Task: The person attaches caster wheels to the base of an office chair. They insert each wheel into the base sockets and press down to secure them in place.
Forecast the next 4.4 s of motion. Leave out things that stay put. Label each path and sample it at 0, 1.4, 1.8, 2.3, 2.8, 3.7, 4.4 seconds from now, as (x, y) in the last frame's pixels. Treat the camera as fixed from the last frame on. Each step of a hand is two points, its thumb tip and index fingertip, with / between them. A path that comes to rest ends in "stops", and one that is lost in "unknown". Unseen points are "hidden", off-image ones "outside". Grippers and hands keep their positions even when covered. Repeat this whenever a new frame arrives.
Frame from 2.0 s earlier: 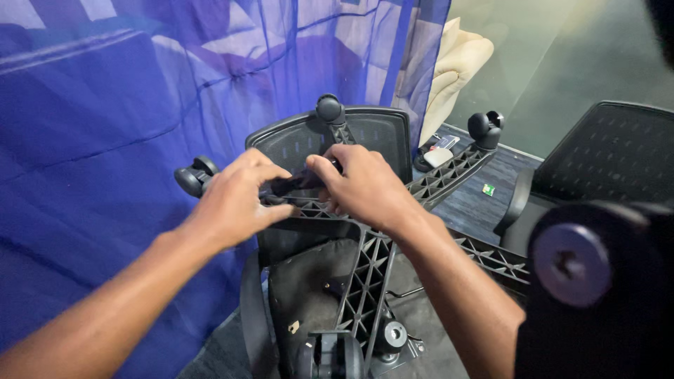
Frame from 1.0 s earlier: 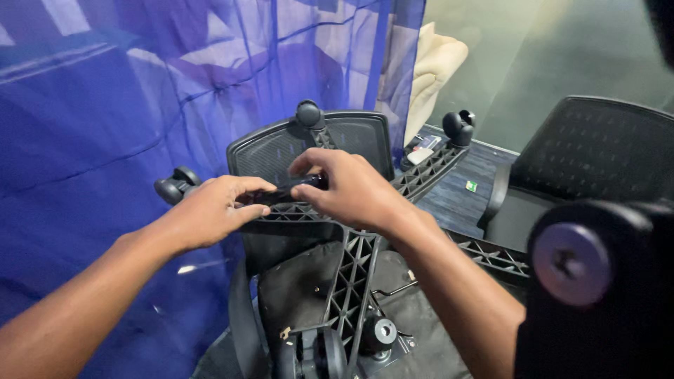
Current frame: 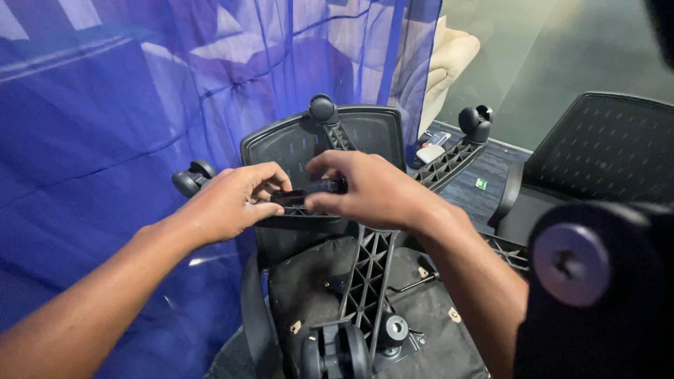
black-handled screwdriver: (307, 192) (302, 186) (306, 184) (304, 189) (293, 191) (309, 174) (292, 192)
left hand: (278, 212)/(282, 192) (287, 211)/(285, 180) (275, 199)/(280, 186) (279, 207)/(282, 194) (279, 204)/(282, 180) (280, 190)/(287, 181) (276, 210)/(278, 188)
right hand: (303, 202)/(307, 166) (316, 162)/(328, 189) (313, 189)/(313, 162) (308, 197)/(316, 169) (305, 173)/(320, 195) (317, 181)/(309, 159) (300, 207)/(296, 173)

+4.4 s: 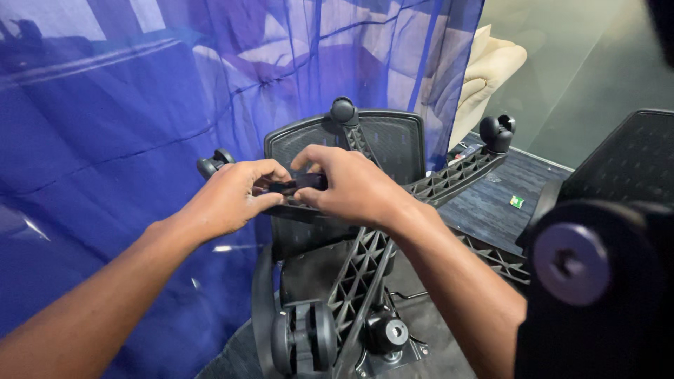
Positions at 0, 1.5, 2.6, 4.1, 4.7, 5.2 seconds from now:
black-handled screwdriver: (296, 184) (280, 196) (287, 189) (294, 179) (292, 160) (292, 161)
left hand: (281, 201)/(285, 181) (268, 215)/(269, 190) (279, 203)/(287, 187) (274, 194)/(285, 172) (279, 187)/(281, 167) (274, 194)/(275, 166)
right hand: (298, 198)/(300, 167) (285, 209)/(301, 200) (286, 198)/(293, 174) (290, 173)/(320, 185) (301, 164)/(314, 157) (303, 169)/(307, 145)

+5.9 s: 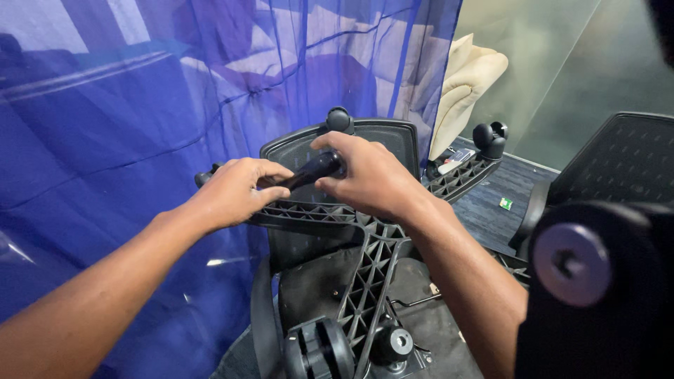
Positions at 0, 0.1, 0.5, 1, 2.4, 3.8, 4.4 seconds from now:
black-handled screwdriver: (305, 174) (306, 174) (298, 186) (292, 210) (307, 223) (301, 187) (304, 189)
left hand: (286, 195)/(292, 176) (283, 194)/(291, 172) (282, 211)/(284, 189) (278, 220)/(284, 197) (281, 236)/(295, 217) (283, 201)/(294, 183) (285, 201)/(295, 182)
right hand: (318, 184)/(317, 147) (324, 178)/(320, 153) (304, 180)/(336, 192) (302, 196)/(320, 238) (300, 233)/(321, 228) (309, 194)/(307, 173) (314, 199)/(299, 177)

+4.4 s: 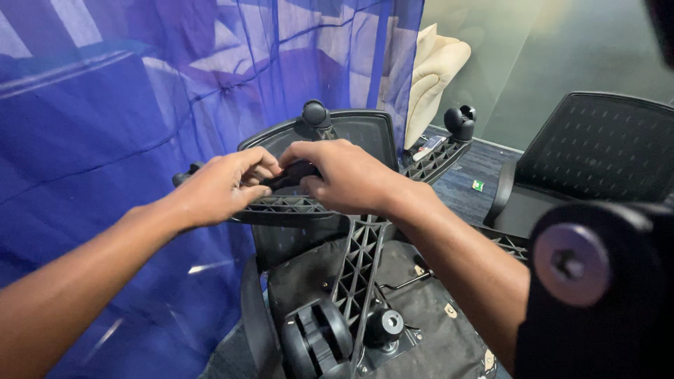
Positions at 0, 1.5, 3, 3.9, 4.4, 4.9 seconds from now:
black-handled screwdriver: (289, 175) (293, 182) (312, 146) (289, 160) (301, 162) (305, 155)
left hand: (271, 189)/(279, 170) (258, 201)/(264, 187) (311, 186)/(304, 163) (298, 187)/(302, 167) (299, 176)/(301, 154) (296, 165)/(293, 139)
right hand: (300, 182)/(283, 162) (298, 167)/(323, 187) (294, 143)/(327, 130) (287, 154)/(276, 137) (299, 153)/(284, 139) (301, 152)/(290, 134)

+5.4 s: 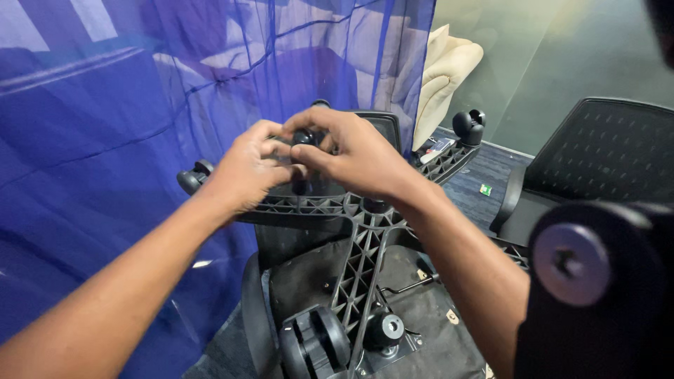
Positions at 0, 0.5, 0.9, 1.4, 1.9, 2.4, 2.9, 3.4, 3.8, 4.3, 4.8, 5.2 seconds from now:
black-handled screwdriver: (302, 158) (299, 155) (272, 151) (265, 153) (273, 150) (265, 158) (271, 151) (271, 155) (253, 157) (269, 155) (270, 157) (292, 158)
left hand: (295, 172)/(295, 138) (296, 173)/(303, 157) (286, 152)/(285, 144) (255, 151)/(276, 128) (265, 140)/(279, 123) (260, 134)/(256, 132) (278, 141)/(273, 123) (257, 152)/(278, 126) (258, 149)/(242, 141) (273, 133)/(272, 126) (277, 141)/(277, 132) (295, 146)/(295, 131)
right hand: (291, 155)/(286, 135) (289, 156)/(304, 139) (278, 185)/(281, 180) (266, 184)/(288, 184) (272, 188)/(266, 169) (261, 187)/(284, 169) (270, 187)/(291, 174) (283, 175)/(281, 163) (258, 183)/(275, 163) (261, 185)/(277, 179) (264, 176)/(283, 151) (275, 178)/(285, 157)

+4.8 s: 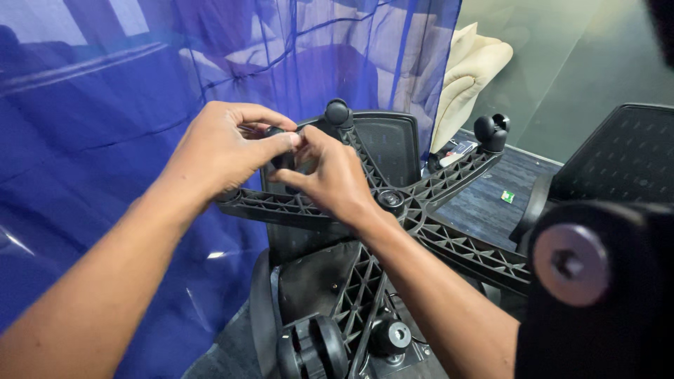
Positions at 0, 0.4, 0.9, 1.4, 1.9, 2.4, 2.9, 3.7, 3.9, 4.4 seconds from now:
black-handled screwdriver: (282, 158) (304, 160) (311, 163) (299, 163) (289, 161) (289, 162) (289, 162) (272, 162) stops
left hand: (290, 143)/(291, 134) (307, 149)/(308, 133) (314, 147)/(308, 133) (304, 153)/(297, 139) (291, 147)/(284, 139) (291, 144)/(280, 129) (291, 142)/(286, 138) (262, 153)/(266, 133) (259, 163)/(278, 141) (260, 161)/(287, 143)
right hand: (275, 176)/(296, 152) (286, 179)/(298, 158) (301, 166)/(326, 155) (286, 169)/(304, 145) (278, 187)/(296, 158) (282, 186)/(300, 165) (283, 188)/(298, 179) (278, 199)/(299, 182) (278, 190)/(280, 193) (281, 190)/(271, 179)

